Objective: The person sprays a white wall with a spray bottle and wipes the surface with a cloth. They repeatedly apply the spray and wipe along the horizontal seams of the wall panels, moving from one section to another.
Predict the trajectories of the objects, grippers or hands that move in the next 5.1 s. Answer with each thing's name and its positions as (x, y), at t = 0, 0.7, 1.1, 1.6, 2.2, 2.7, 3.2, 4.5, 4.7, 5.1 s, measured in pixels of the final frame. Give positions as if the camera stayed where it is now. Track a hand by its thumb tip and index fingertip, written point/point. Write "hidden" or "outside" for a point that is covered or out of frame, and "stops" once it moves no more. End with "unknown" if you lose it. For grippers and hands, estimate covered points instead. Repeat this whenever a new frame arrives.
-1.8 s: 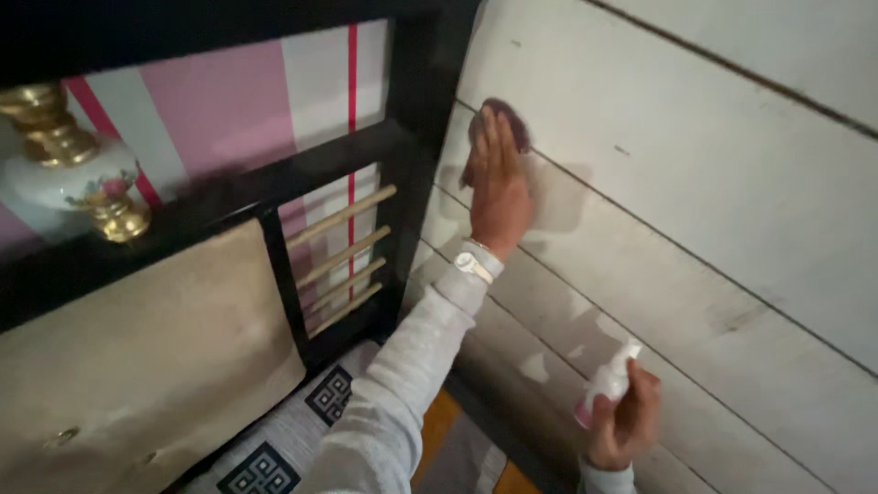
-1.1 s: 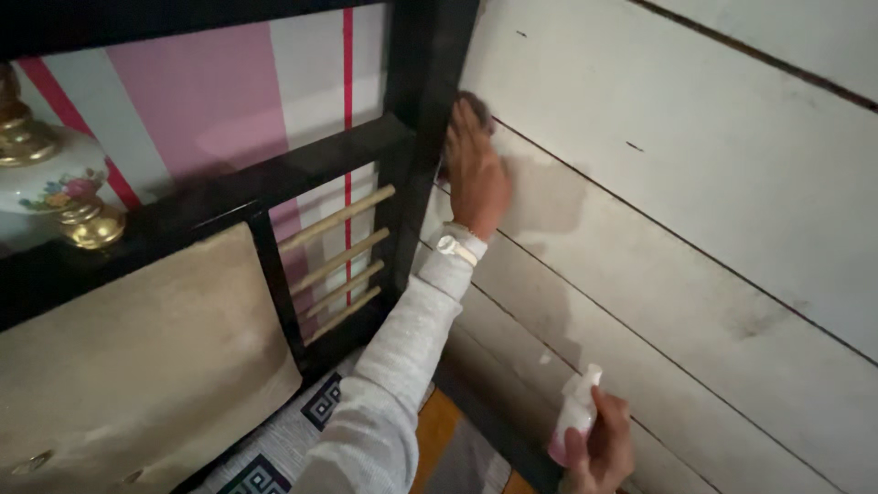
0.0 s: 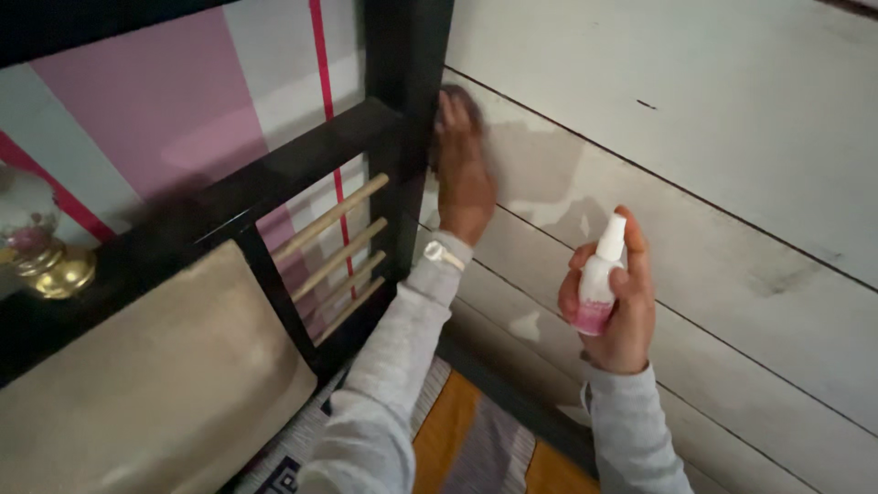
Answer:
dark purple cloth: (457, 121) (456, 139) (456, 142) (455, 146) (483, 138) (488, 142) (455, 112) (478, 128) (457, 111) (461, 95)
small white and pink spray bottle: (599, 280) hidden hidden hidden (560, 313) (597, 343) (606, 360) (578, 224) stops
left hand: (477, 156)/(461, 100) (468, 189)/(454, 124) (465, 193)/(454, 126) (474, 188)/(447, 127) (491, 167)/(479, 109) (515, 170)/(481, 108) (491, 136)/(449, 84) (496, 154)/(476, 97) (478, 141)/(450, 92) (482, 136)/(447, 80)
right hand: (620, 270)/(623, 210) (495, 166)/(499, 124) (485, 147)/(482, 119) (493, 164)/(494, 134) (552, 311)/(564, 280) (590, 342)/(606, 312) (603, 358)/(624, 325) (564, 208)/(569, 182) stops

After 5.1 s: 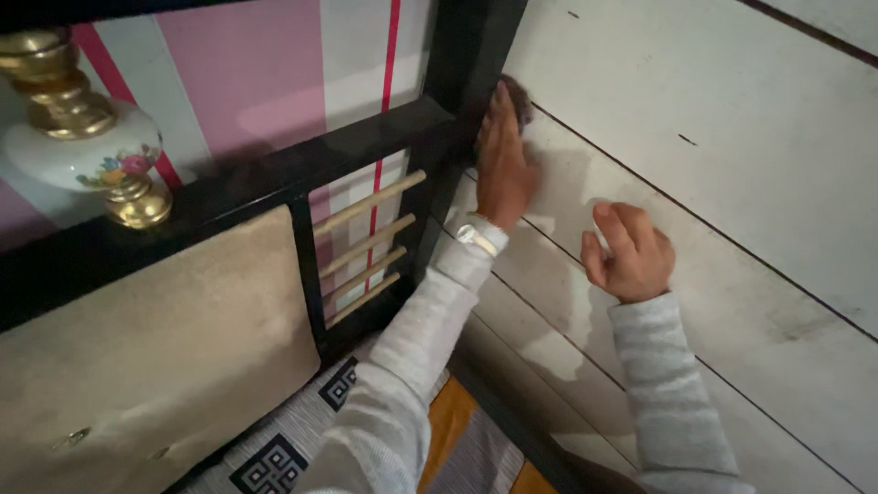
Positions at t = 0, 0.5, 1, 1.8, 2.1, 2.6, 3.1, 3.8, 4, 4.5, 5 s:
dark purple cloth: (508, 113) (474, 186) (507, 122) (499, 188) (512, 174) (515, 180) (492, 149) (533, 148) (500, 119) (531, 142) (538, 151)
small white and pink spray bottle: (604, 243) (606, 245) (610, 245) (608, 240) (608, 239) (581, 224) (607, 243) (621, 252) (621, 256) (621, 256) (614, 262)
left hand: (521, 153)/(498, 97) (495, 207)/(473, 169) (529, 156)/(507, 99) (512, 220)/(503, 167) (528, 209)/(515, 150) (520, 224)/(527, 161) (510, 187)/(500, 132) (540, 172)/(547, 119) (517, 151)/(507, 94) (533, 171)/(555, 122) (544, 172)/(552, 122)
right hand: (592, 229)/(601, 204) (592, 230)/(603, 204) (597, 234)/(611, 209) (594, 229)/(609, 204) (594, 227)/(608, 201) (575, 205)/(580, 178) (589, 226)/(607, 203) (598, 236)/(628, 222) (600, 240)/(628, 224) (598, 242)/(624, 228) (593, 246)/(613, 234)

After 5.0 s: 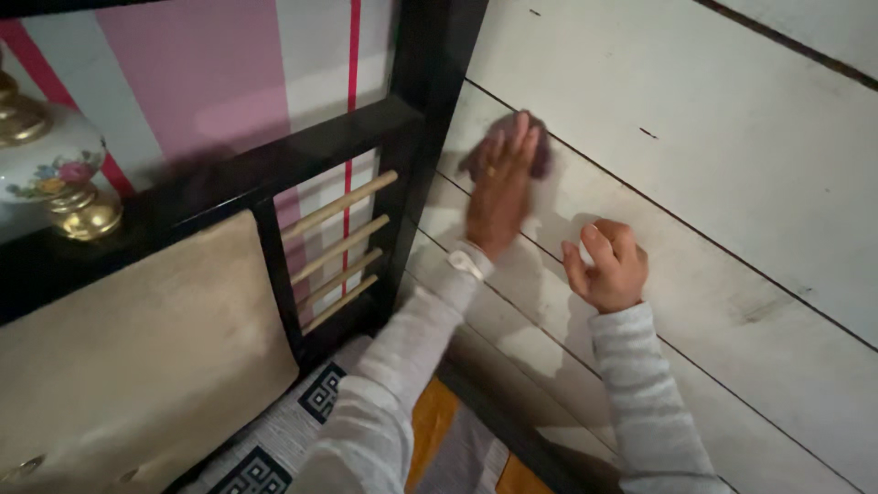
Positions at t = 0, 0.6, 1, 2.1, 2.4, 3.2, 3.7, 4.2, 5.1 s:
dark purple cloth: (510, 147) (486, 117) (484, 123) (498, 187) (468, 169) (503, 208) (501, 205) (548, 223) (533, 163)
small white and pink spray bottle: (587, 254) (590, 252) (592, 253) (587, 256) (592, 257) (593, 248) (597, 253) (641, 292) (657, 286)
left hand: (517, 168)/(523, 118) (511, 158)/(491, 94) (508, 154)/(489, 95) (510, 222)/(500, 168) (492, 208)/(470, 160) (509, 251)/(507, 191) (509, 244)/(506, 187) (540, 248)/(555, 195) (544, 189)/(555, 146)
right hand: (567, 239)/(584, 227) (570, 241)/(590, 228) (571, 243)/(593, 226) (571, 244)/(592, 227) (572, 244)/(594, 228) (579, 240)/(594, 213) (590, 231)/(594, 210) (628, 286)/(661, 262) (645, 277)/(673, 253)

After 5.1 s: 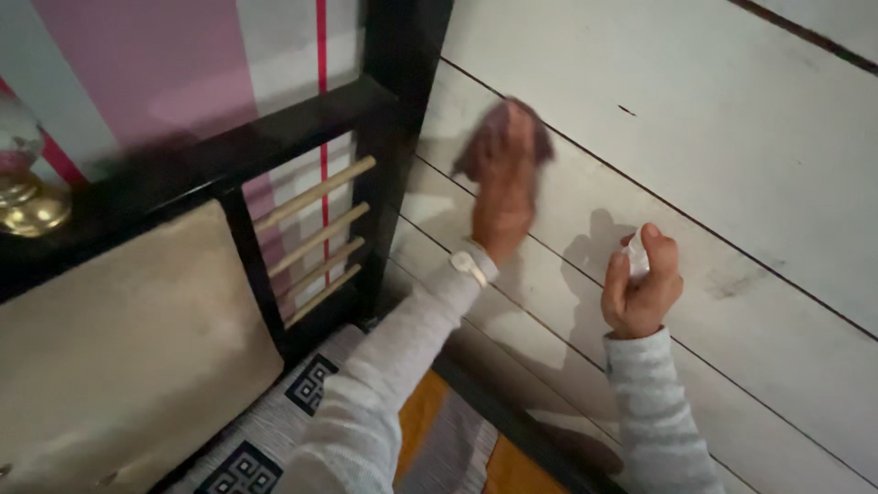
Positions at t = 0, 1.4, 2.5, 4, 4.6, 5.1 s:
dark purple cloth: (506, 139) (518, 164) (507, 135) (516, 216) (524, 221) (517, 214)
left hand: (520, 165)/(527, 119) (517, 191)/(537, 138) (524, 173)/(530, 117) (520, 232)/(525, 193) (524, 252)/(528, 200) (521, 253)/(506, 192)
right hand: (624, 252)/(650, 226) (614, 259)/(644, 242) stops

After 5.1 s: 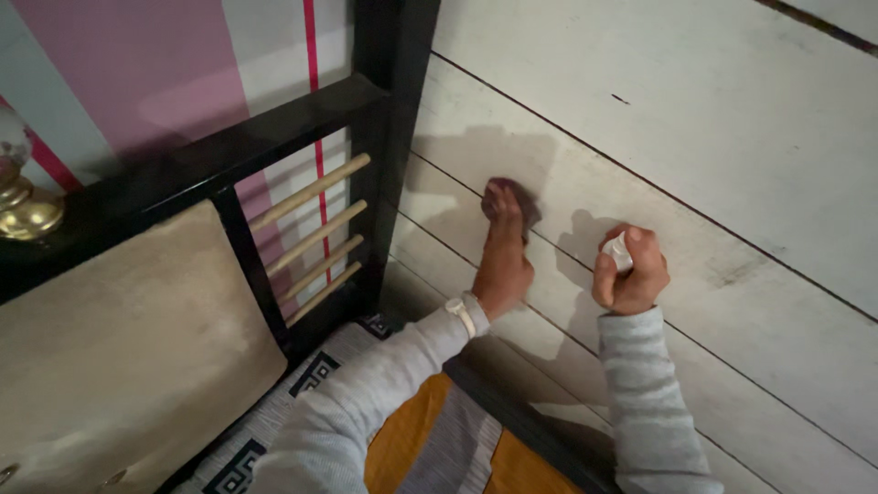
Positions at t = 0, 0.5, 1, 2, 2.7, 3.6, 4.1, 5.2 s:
dark purple cloth: (509, 204) (517, 210) (524, 214) (527, 187) (512, 144) (549, 173) (573, 196) (486, 138)
small white and pink spray bottle: (619, 252) (614, 250) (613, 253) (617, 255) (658, 302) (651, 295) (640, 293) (627, 290)
left hand: (513, 244)/(497, 183) (524, 249)/(506, 188) (522, 251)/(530, 195) (520, 225)/(544, 169) (534, 181)/(543, 132) (556, 202)/(577, 158) (569, 217)/(596, 177) (501, 177)/(517, 130)
right hand: (606, 248)/(633, 229) (602, 245)/(629, 225) (603, 250)/(625, 230) (609, 240)/(625, 218) (646, 299)/(682, 277) (639, 291)/(673, 266) (633, 291)/(669, 265) (621, 286)/(653, 260)

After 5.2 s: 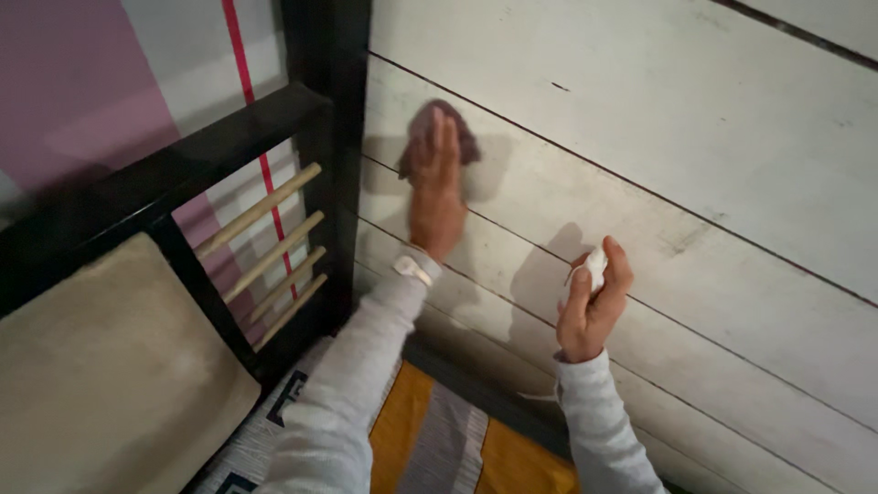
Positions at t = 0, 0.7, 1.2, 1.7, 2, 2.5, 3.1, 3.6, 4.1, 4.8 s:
dark purple cloth: (439, 139) (522, 218) (464, 192) (448, 187) (487, 228) (447, 212) (448, 228) (463, 227) (491, 229) (477, 161)
small white and pink spray bottle: (589, 274) (585, 283) (586, 280) (590, 285) (590, 283) (596, 286) (594, 289) (584, 292) (588, 289) (585, 278)
left hand: (458, 176)/(468, 129) (517, 235)/(536, 196) (476, 218)/(484, 178) (465, 220)/(473, 181) (485, 244)/(499, 213) (460, 235)/(475, 209) (456, 250)/(482, 224) (468, 245)/(492, 217) (490, 246)/(510, 224) (491, 200)/(506, 152)
right hand: (582, 272)/(609, 243) (576, 280)/(600, 252) (578, 276)/(605, 248) (584, 282)/(608, 254) (585, 281)/(611, 254) (589, 283)/(616, 255) (588, 284)/(614, 258) (583, 289)/(609, 263) (585, 288)/(610, 260) (583, 279)/(608, 250)

